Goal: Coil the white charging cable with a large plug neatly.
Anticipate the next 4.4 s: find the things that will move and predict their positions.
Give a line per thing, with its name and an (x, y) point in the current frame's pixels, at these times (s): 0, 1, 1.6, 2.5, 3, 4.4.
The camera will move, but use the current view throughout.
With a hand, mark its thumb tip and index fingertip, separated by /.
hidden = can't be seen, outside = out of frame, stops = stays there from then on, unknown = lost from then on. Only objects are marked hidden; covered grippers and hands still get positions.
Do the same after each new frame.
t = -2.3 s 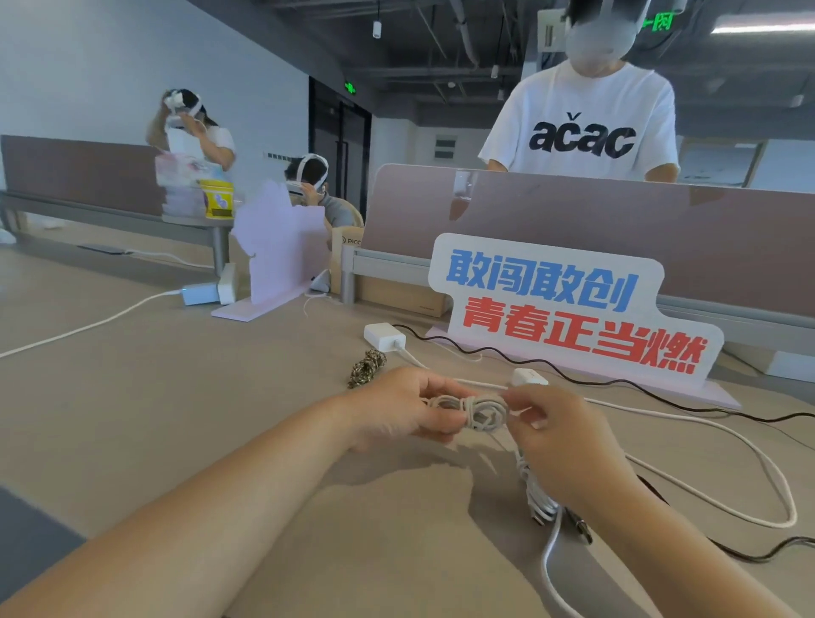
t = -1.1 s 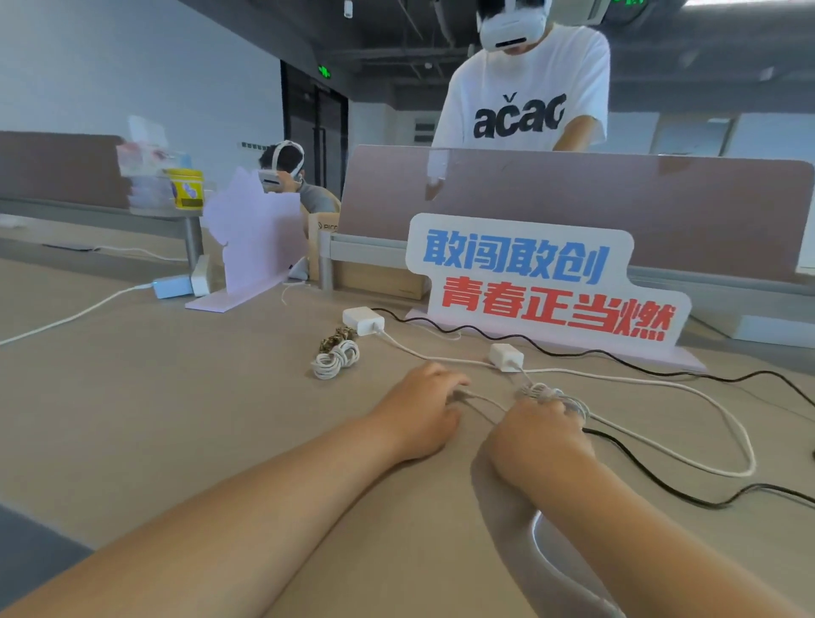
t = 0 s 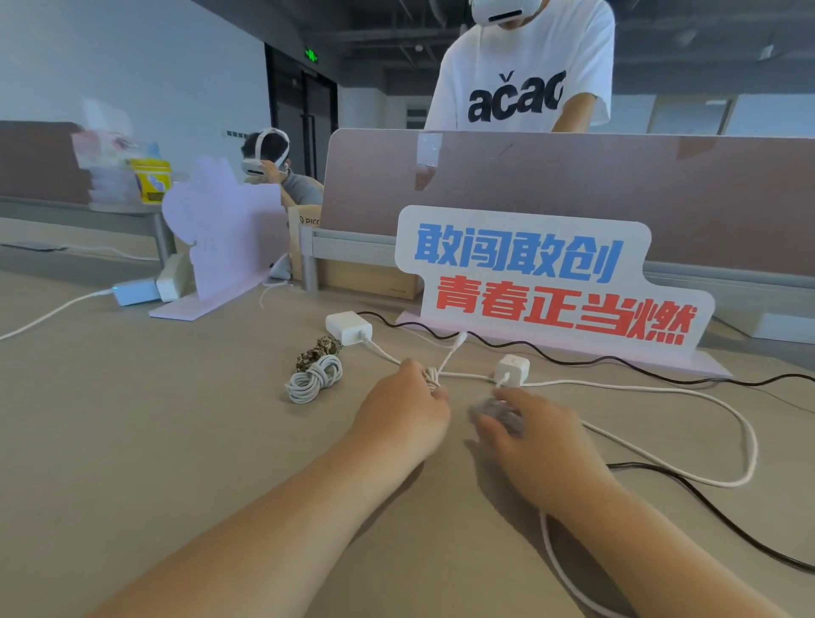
white coiled data cable: (433, 376) (455, 387) (383, 387) (274, 386) stops
white coiled cable with small plug: (498, 412) (482, 417) (447, 360) (318, 367) (297, 416) (297, 416)
white charging cable with large plug: (349, 327) (349, 327) (349, 327) (374, 339) (457, 379) (469, 495)
left hand: (439, 379)/(426, 374) (480, 402)/(474, 399) (348, 383)/(361, 376) (304, 366)/(289, 357) (459, 398)/(473, 343) (535, 369)/(540, 393)
right hand: (484, 406)/(485, 380) (483, 410)/(476, 404) (467, 358)/(461, 352) (509, 400)/(506, 396) (521, 420)/(519, 427) (510, 411)/(512, 435)

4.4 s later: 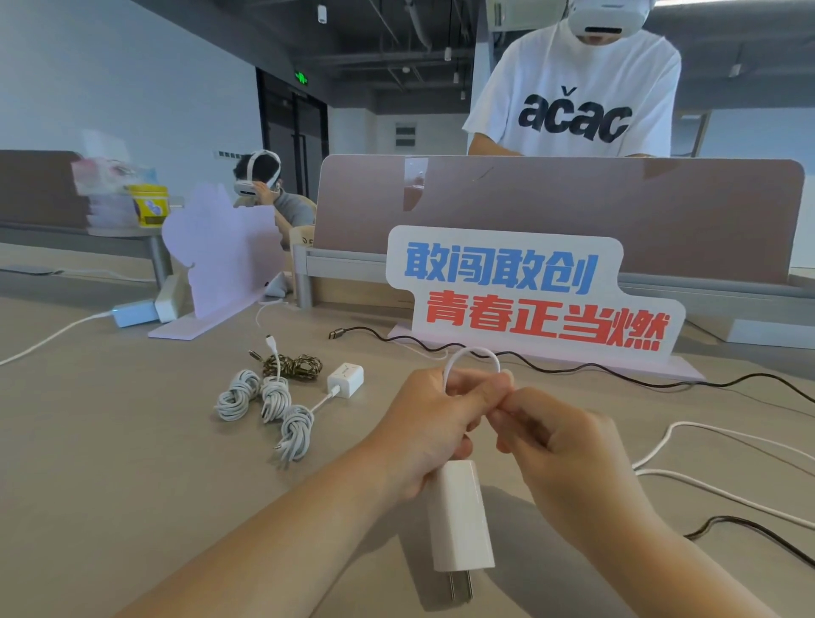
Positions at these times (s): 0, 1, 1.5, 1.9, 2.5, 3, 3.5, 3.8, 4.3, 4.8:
white charging cable with large plug: (458, 497) (426, 515) (431, 536) (429, 513) (423, 457) (415, 516) (428, 543) (419, 535) (442, 450) (423, 482)
left hand: (512, 377)/(518, 398) (525, 422)/(504, 431) (519, 458)/(509, 434) (494, 353)/(506, 412) (402, 330)/(418, 359) (517, 381)/(502, 428) (521, 427)/(518, 461) (520, 389)/(515, 453) (399, 319)/(446, 331) (441, 364)/(455, 394)
right hand: (492, 416)/(493, 437) (532, 395)/(533, 391) (537, 384)/(537, 390) (529, 390)/(523, 396) (523, 397)/(536, 416) (513, 401)/(536, 415) (520, 398)/(516, 409) (519, 399)/(508, 412) (511, 423)/(515, 465) (512, 406)/(510, 401)

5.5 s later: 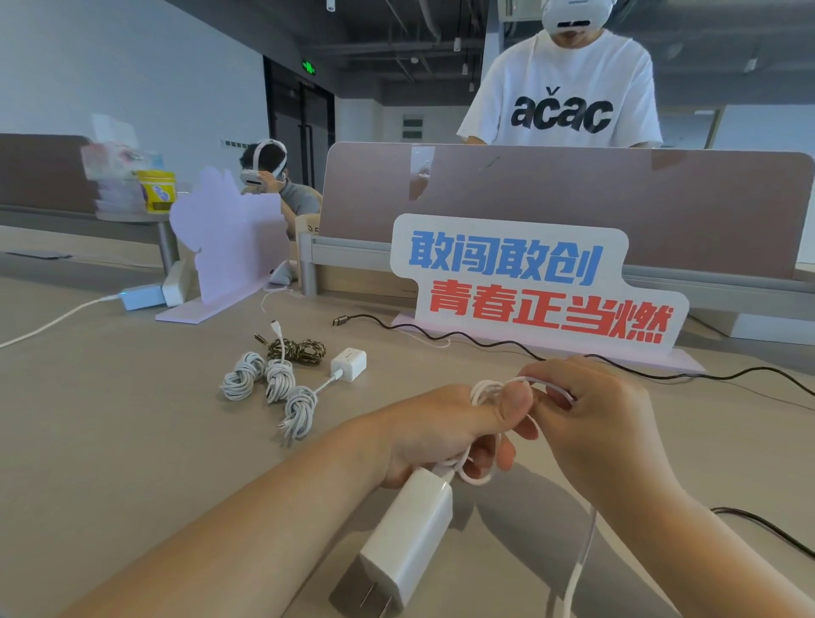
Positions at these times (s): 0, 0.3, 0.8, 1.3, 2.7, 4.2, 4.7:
white charging cable with large plug: (416, 517) (411, 526) (428, 431) (416, 438) (446, 443) (430, 480) (408, 465)
left hand: (532, 381)/(531, 436) (543, 402)/(533, 455) (394, 297)/(446, 312) (415, 314)/(433, 347) (420, 298)/(464, 309) (475, 332)/(481, 387) (477, 344)/(458, 384)
right hand: (520, 392)/(507, 386) (522, 393)/(504, 401) (512, 392)/(498, 433) (508, 398)/(502, 402) (514, 380)/(515, 429) (485, 393)/(492, 439) (448, 427)/(495, 460)

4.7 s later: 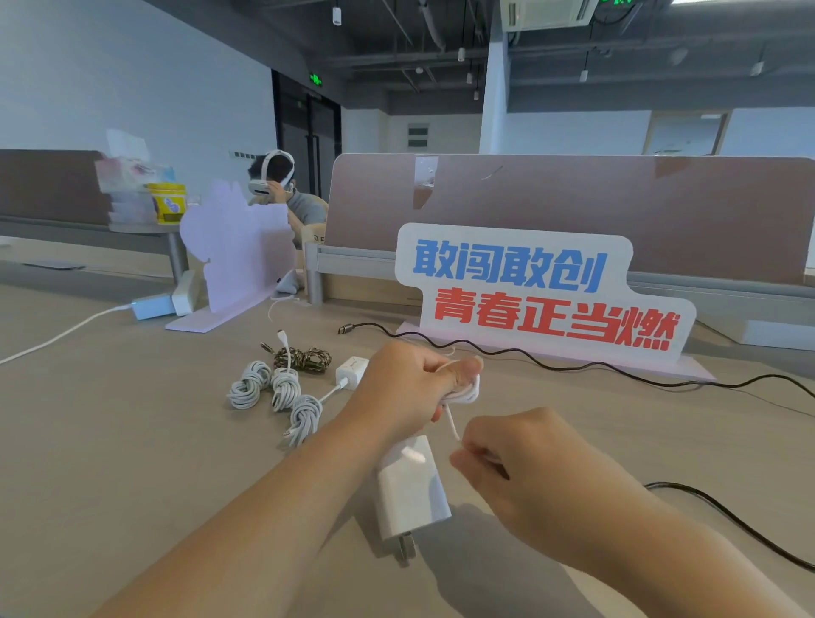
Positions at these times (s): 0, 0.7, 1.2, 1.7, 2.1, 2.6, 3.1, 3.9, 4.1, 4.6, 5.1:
white charging cable with large plug: (411, 474) (415, 511) (431, 480) (438, 480) (460, 489) (479, 501) (483, 502) (478, 498) (474, 500) (465, 492) (449, 485)
left hand: (480, 353)/(462, 392) (507, 401)/(519, 356) (489, 355)/(466, 394) (456, 328)/(471, 371) (478, 336)/(506, 370) (508, 371)/(535, 388) (524, 379)/(553, 376) (505, 369)/(540, 362) (506, 369)/(545, 368) (504, 371)/(518, 374) (505, 363)/(520, 395)
right hand: (451, 436)/(497, 470) (519, 388)/(525, 398) (470, 414)/(485, 455) (475, 402)/(467, 388) (524, 358)/(499, 370) (513, 372)/(520, 397) (526, 381)/(529, 400) (515, 383)/(538, 370) (516, 381)/(528, 348) (523, 382)/(495, 389) (525, 392)/(504, 406)

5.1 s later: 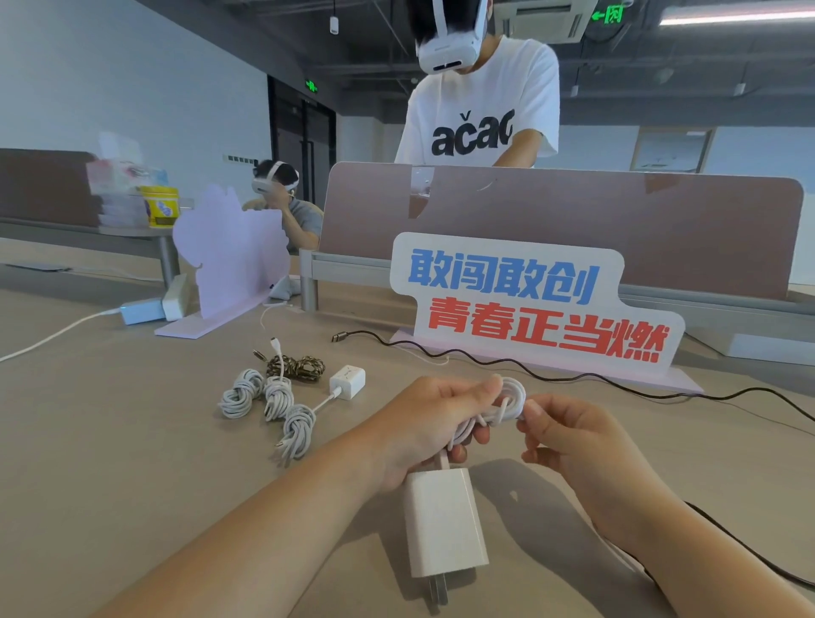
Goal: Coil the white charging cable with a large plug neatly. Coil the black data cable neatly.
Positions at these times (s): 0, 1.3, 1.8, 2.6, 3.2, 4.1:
white charging cable with large plug: (444, 498) (400, 449) (332, 415) (332, 386) stops
black data cable: (592, 375) (592, 375) (592, 375) (445, 355) (501, 343) (505, 401)
left hand: (501, 376)/(516, 408) (363, 385)/(367, 379) (279, 398)/(271, 404) (380, 390)/(390, 387) (384, 372)/(382, 336) (470, 344)/(504, 369)
right hand: (520, 405)/(499, 419) (435, 452)/(419, 418) (380, 408)/(352, 382) (425, 352)/(433, 347) (485, 333)/(483, 338) (517, 424)/(534, 469)

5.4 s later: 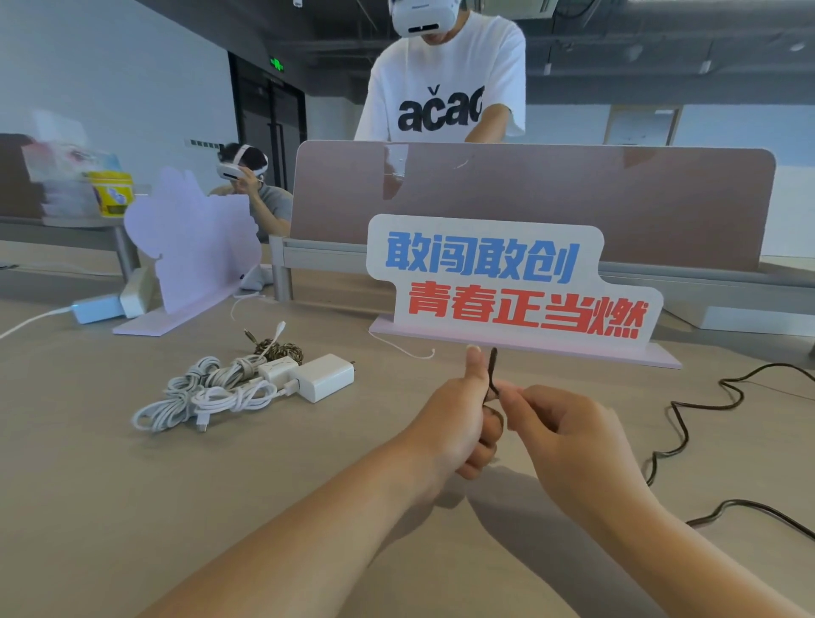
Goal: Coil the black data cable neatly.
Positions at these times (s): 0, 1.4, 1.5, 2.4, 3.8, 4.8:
black data cable: (493, 392) (498, 426) (499, 426) (504, 424) (432, 364) (497, 444)
left hand: (477, 343)/(528, 401) (516, 370)/(510, 421) (541, 398)/(536, 430) (541, 410)/(513, 479) (392, 308)/(451, 325) (551, 409)/(539, 479)
right hand: (502, 389)/(496, 419) (514, 404)/(550, 418) (533, 404)/(544, 408) (523, 390)/(528, 396) (522, 396)/(535, 433) (534, 397)/(528, 404)

